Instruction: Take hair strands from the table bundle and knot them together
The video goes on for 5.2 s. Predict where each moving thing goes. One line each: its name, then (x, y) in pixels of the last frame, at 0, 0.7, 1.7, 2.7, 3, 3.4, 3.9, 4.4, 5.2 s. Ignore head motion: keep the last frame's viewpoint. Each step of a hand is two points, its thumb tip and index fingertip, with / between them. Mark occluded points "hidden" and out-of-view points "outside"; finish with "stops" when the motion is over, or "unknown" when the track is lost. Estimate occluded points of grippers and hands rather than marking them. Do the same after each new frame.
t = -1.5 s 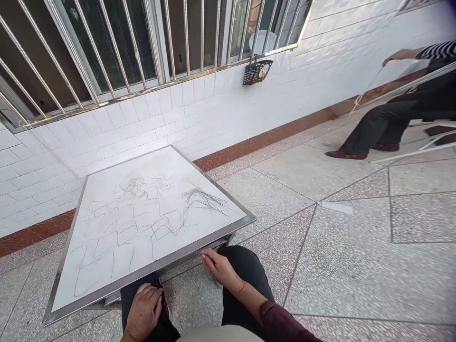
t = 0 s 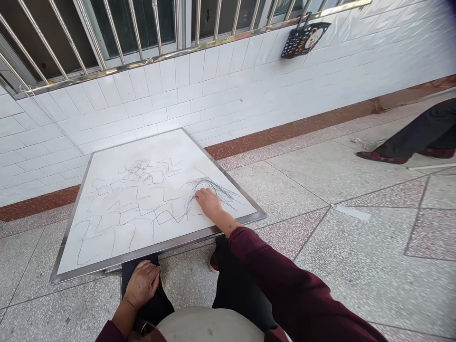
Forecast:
thin dark hair strand: hidden (202, 187) (179, 264) (171, 275) (171, 288) (171, 291) (174, 285) (173, 276) (169, 277)
left hand: (156, 273)/(164, 269) (157, 274)/(163, 272) (167, 277)/(168, 248) (144, 285)/(150, 260) (159, 289)/(165, 263) (168, 295)/(171, 261) (170, 287)/(176, 260) (174, 283)/(174, 255) (168, 272)/(162, 246)
right hand: (197, 195)/(196, 198) (204, 188)/(202, 187) (191, 267)/(182, 257) (193, 269)/(188, 271) (181, 285)/(177, 290) (177, 288)/(176, 296) (180, 285)/(183, 297) (176, 275)/(177, 283) (176, 280)/(171, 276)

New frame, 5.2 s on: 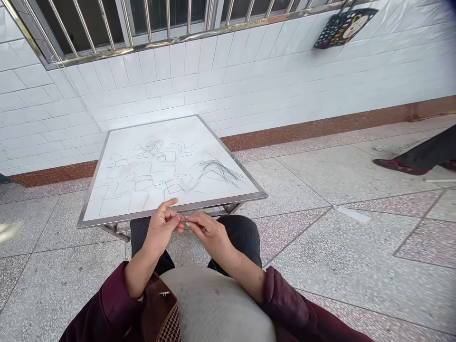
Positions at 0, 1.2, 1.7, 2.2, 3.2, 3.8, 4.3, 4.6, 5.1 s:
left hand: (184, 214)/(178, 200) (173, 211)/(179, 202) (178, 215)/(180, 202) (178, 218)/(182, 206) (178, 217)/(179, 207) (175, 207)/(173, 199) (154, 204)/(158, 200) (176, 217)/(178, 211) (179, 214)/(181, 212)
right hand: (189, 222)/(184, 221) (187, 226)/(182, 226) (184, 224)/(181, 225) (180, 225)/(181, 227) (179, 225)/(181, 230) (183, 223)/(182, 228) (192, 218)/(189, 221) (188, 219)/(187, 223) (181, 224)/(182, 231)

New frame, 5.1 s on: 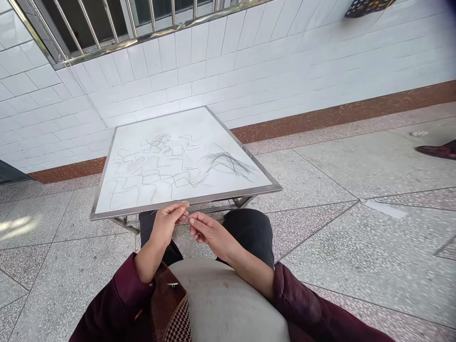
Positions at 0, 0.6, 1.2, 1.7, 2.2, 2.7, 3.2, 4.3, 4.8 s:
left hand: (186, 207)/(189, 205) (182, 203)/(183, 202) (185, 206)/(186, 204) (184, 206)/(185, 203) (180, 203)/(180, 199) (186, 208)/(186, 202) (185, 208)/(185, 204) (185, 209)/(186, 204) (188, 215)/(191, 210)
right hand: (189, 217)/(189, 224) (187, 220)/(186, 220) (184, 215)/(184, 220) (184, 214)/(187, 222) (184, 217)/(187, 224) (187, 218)/(188, 225) (187, 218)/(188, 225) (188, 221)/(186, 225) (190, 227)/(188, 230)

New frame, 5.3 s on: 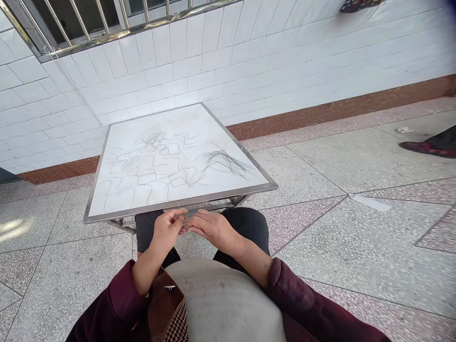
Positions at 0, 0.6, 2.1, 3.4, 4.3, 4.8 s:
thin dark hair strand: (187, 220) (185, 214) (190, 217) (190, 213) stops
left hand: (185, 218)/(188, 213) (177, 208)/(176, 206) (192, 220)/(192, 202) (182, 214)/(182, 199) (180, 209)/(178, 193) (174, 207)/(167, 191)
right hand: (188, 229)/(188, 229) (195, 218)/(195, 215) (191, 216)/(190, 217) (200, 214)/(194, 204) (200, 215)/(197, 209) (203, 216)/(201, 212)

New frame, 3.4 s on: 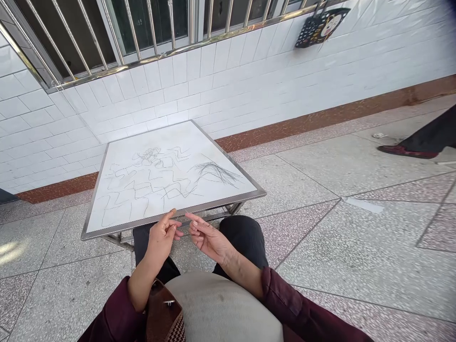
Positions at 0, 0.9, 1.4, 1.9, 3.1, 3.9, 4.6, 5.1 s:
left hand: (177, 224)/(176, 210) (174, 219)/(172, 205) (168, 217)/(161, 202) (184, 227)/(183, 218) (176, 227)/(179, 219) (175, 231)/(181, 228) (185, 234)/(185, 224) (189, 236)/(188, 223)
right hand: (193, 223)/(188, 214) (193, 225)/(191, 219) (195, 225)/(194, 222) (182, 236)/(184, 237) (191, 219)/(189, 215) (187, 215)/(186, 212) (189, 213)/(188, 212) (192, 213)/(191, 213)

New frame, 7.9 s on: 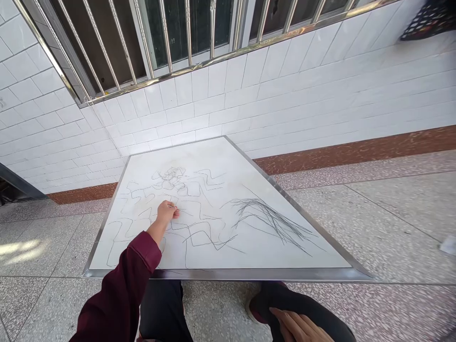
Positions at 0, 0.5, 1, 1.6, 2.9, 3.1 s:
left hand: (177, 203)/(176, 204) (178, 208)/(178, 207) (190, 313)/(195, 315) (183, 296)/(189, 292) (212, 318)/(214, 281) (213, 333)/(219, 299)

